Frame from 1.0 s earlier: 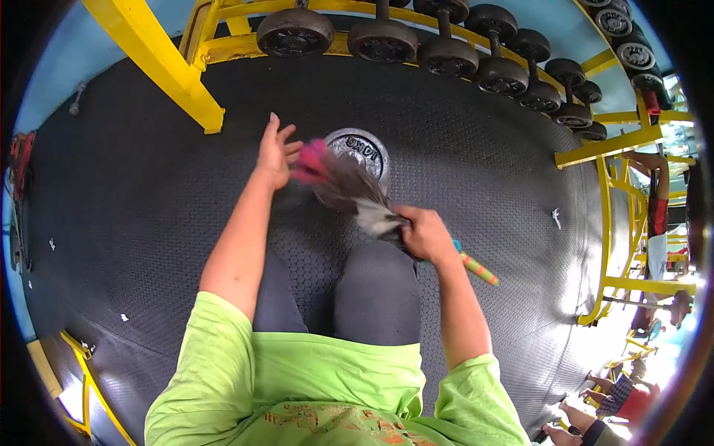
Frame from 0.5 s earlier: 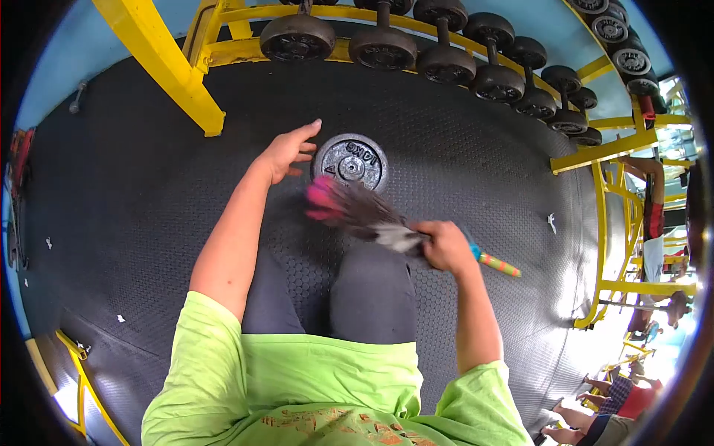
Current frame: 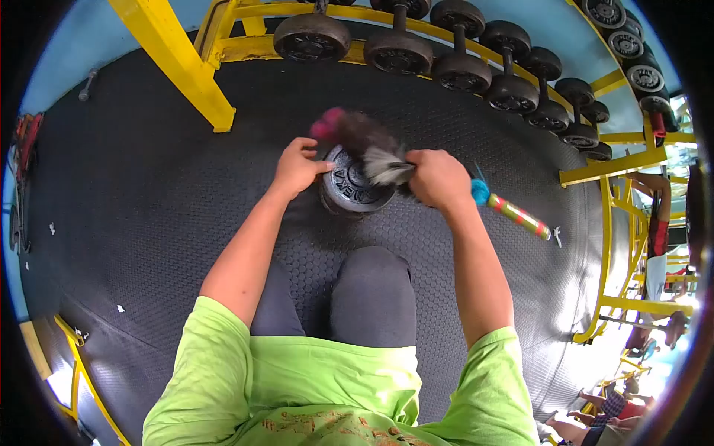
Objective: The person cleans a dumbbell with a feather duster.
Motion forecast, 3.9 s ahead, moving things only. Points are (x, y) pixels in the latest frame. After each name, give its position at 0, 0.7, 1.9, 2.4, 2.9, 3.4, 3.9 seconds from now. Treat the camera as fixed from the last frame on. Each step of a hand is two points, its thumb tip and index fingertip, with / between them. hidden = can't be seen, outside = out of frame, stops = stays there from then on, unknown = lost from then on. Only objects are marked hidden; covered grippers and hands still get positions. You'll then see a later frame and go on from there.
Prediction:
feather duster with pink tip: (404, 173) (419, 188) (429, 204) (442, 243) (443, 245) (433, 240) (433, 240)
large black dumbbell: (356, 183) (357, 179) (360, 182) (369, 181) (371, 203) (354, 212) (343, 234)
left hand: (327, 162)/(316, 145) (313, 130)/(309, 137) (340, 139)/(331, 143) (364, 142)/(344, 124) (380, 165)/(360, 153) (337, 172)/(339, 187) (317, 218)/(318, 236)
right hand: (418, 176)/(411, 167) (446, 202)/(437, 189) (429, 228)/(421, 211) (433, 265)/(437, 254) (413, 240)/(427, 235) (368, 192)/(352, 201) (338, 224)/(325, 222)

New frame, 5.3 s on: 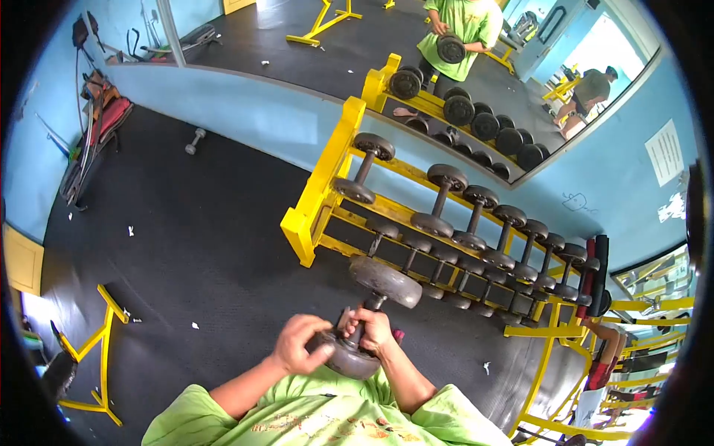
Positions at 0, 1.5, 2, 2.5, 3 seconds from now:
large black dumbbell: (367, 314) (402, 182) (405, 178) (399, 178) (398, 181)
left hand: (331, 350)/(327, 330) (380, 193)/(377, 205) (375, 164)/(363, 166) (369, 158)/(359, 163) (368, 157)/(361, 160)
right hand: (351, 313)/(358, 315) (394, 179)/(397, 178) (395, 179)/(398, 176) (392, 175)/(395, 175) (389, 178)/(391, 179)

